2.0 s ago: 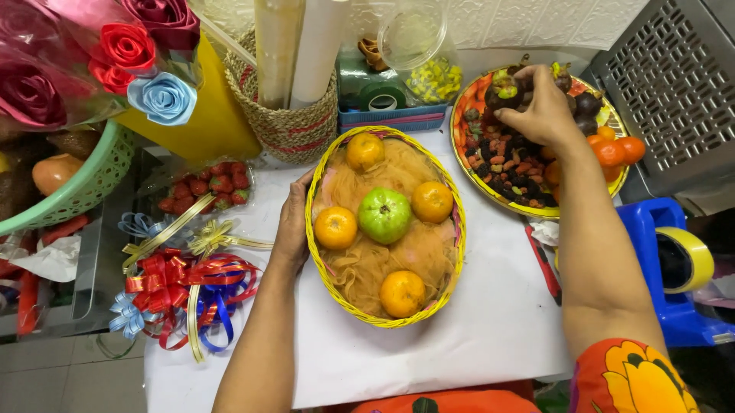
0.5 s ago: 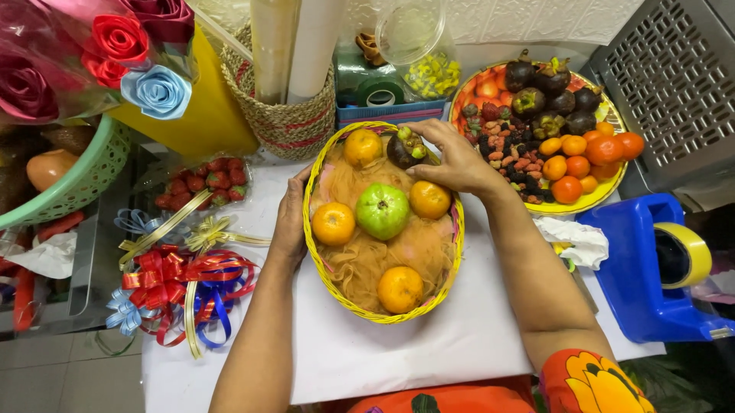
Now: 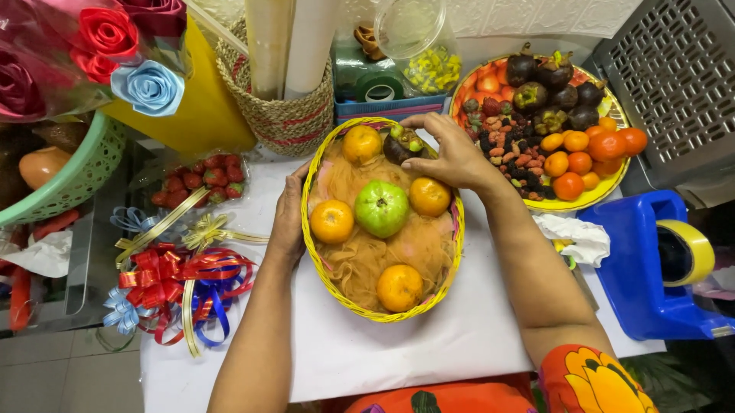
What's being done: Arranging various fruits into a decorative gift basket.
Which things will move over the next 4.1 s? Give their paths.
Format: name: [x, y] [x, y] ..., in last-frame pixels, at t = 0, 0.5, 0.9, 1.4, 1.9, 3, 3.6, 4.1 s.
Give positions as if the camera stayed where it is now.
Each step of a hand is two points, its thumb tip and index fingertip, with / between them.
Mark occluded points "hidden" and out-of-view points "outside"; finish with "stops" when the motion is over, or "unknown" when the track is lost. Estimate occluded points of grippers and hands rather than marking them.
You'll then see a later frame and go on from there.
right hand: [405, 168]/[402, 124] [405, 171]/[402, 126] [405, 167]/[405, 126] [406, 157]/[407, 118] [403, 168]/[404, 129] [405, 171]/[404, 129] [471, 108]/[474, 87] [516, 100]/[527, 71]

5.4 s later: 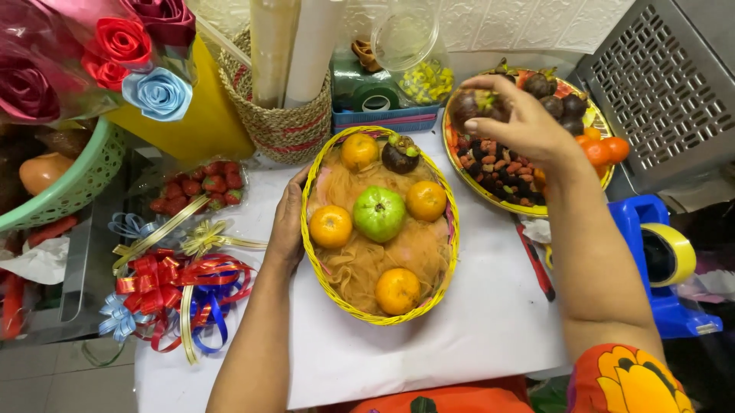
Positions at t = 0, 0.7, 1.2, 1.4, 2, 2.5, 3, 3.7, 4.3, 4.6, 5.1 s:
brownish mangosteen with green cap: [474, 110] [329, 165] [325, 171] [325, 173] [332, 172] stops
left hand: [293, 183]/[313, 165] [323, 199]/[310, 158] [323, 204]/[311, 158] [323, 203]/[312, 159] [325, 202]/[315, 158] [324, 201]/[314, 158] [325, 201]/[315, 159] [326, 201]/[315, 159] [325, 202]/[313, 158] [326, 202]/[315, 157] [319, 193]/[311, 155]
right hand: [470, 129]/[463, 89] [324, 182]/[334, 155] [330, 191]/[324, 156] [332, 195]/[322, 157] [401, 178]/[394, 132] [397, 162]/[398, 117] [399, 177]/[396, 134] [380, 171]/[377, 165] [376, 160]/[369, 155] [375, 172]/[358, 164] [515, 109]/[510, 94]

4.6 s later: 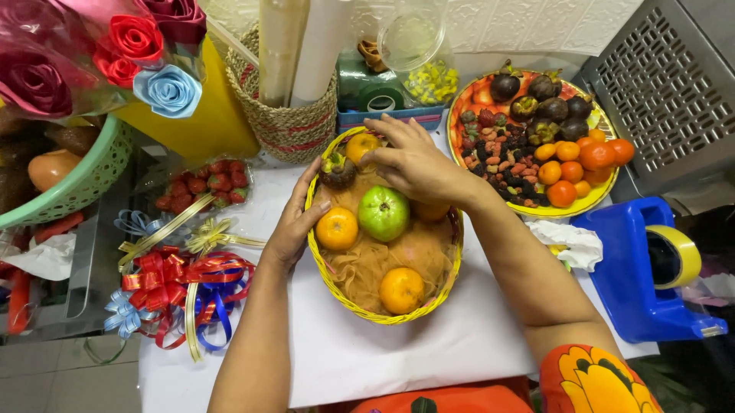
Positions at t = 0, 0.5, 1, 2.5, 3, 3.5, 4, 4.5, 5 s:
mottled mangosteen with brown cap: [544, 87] [544, 87] [544, 87] [535, 93] [490, 178] [456, 225] [445, 235] stops
right hand: [380, 172]/[363, 164] [521, 111]/[516, 96] [551, 82]/[583, 64] [563, 84]/[527, 77] [503, 188]/[487, 164] [458, 247]/[457, 200] [448, 255]/[447, 215] [440, 256]/[442, 221] [445, 255]/[444, 220]

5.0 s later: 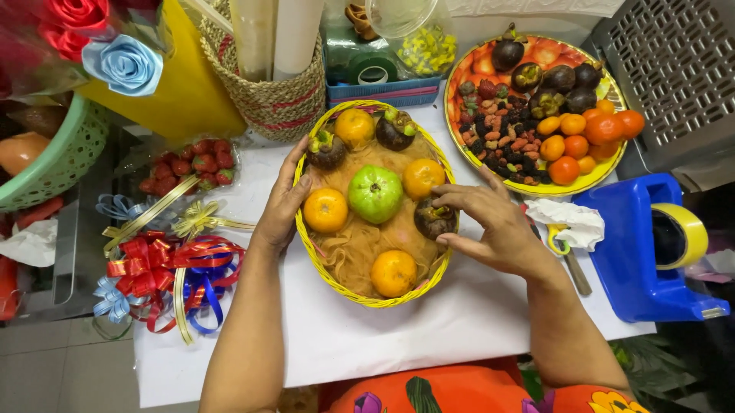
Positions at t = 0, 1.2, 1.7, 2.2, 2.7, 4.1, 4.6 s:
right hand: [436, 238]/[435, 202] [437, 241]/[435, 203] [462, 206]/[456, 177] [591, 117]/[589, 98] [545, 92]/[573, 89] [548, 91]/[559, 80] [543, 83]/[558, 69]

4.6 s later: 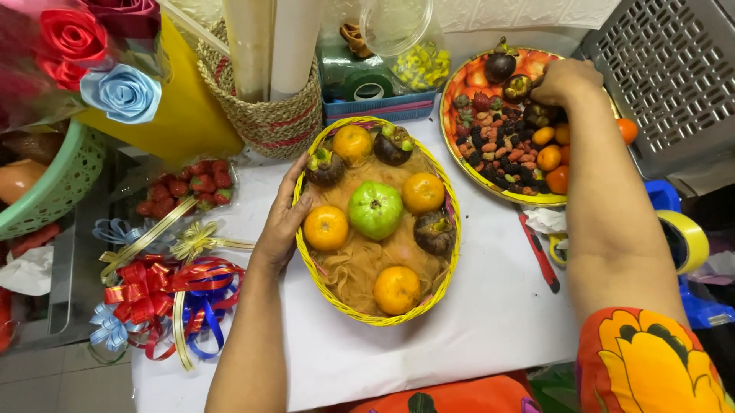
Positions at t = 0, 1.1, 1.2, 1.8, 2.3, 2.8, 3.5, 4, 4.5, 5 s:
small dark purple mangosteen: [581, 87] [581, 87] [581, 87] [581, 87] [574, 84] [571, 84] [585, 57] [538, 76] [585, 76] [574, 85]
right hand: [536, 94]/[550, 79] [532, 67]/[551, 47] [527, 69]/[545, 53] [590, 71]/[589, 65] [572, 94]/[578, 72] [565, 83]/[573, 77] [600, 40]/[602, 40] [554, 56]/[550, 52] [594, 57]/[601, 58] [584, 74]/[585, 75]

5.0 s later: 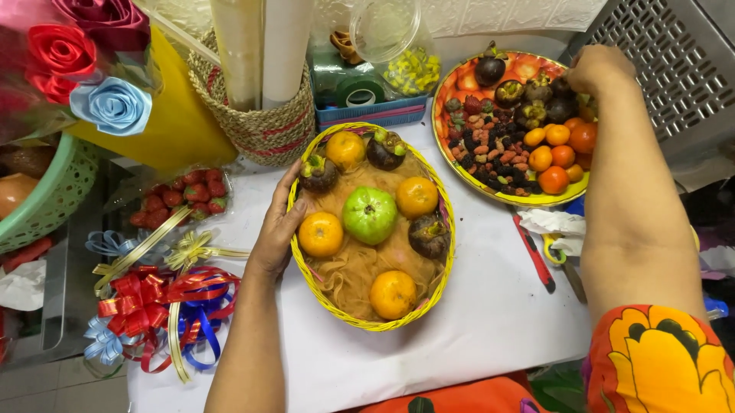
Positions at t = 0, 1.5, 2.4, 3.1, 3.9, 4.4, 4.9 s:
dark mangosteen with long stem: [489, 70] [427, 157] [331, 276] stops
right hand: [572, 75]/[573, 75] [442, 163]/[429, 126] [333, 298]/[328, 252] [332, 290]/[331, 256] [369, 264]/[361, 220] [380, 258]/[375, 223] [333, 279]/[332, 262]

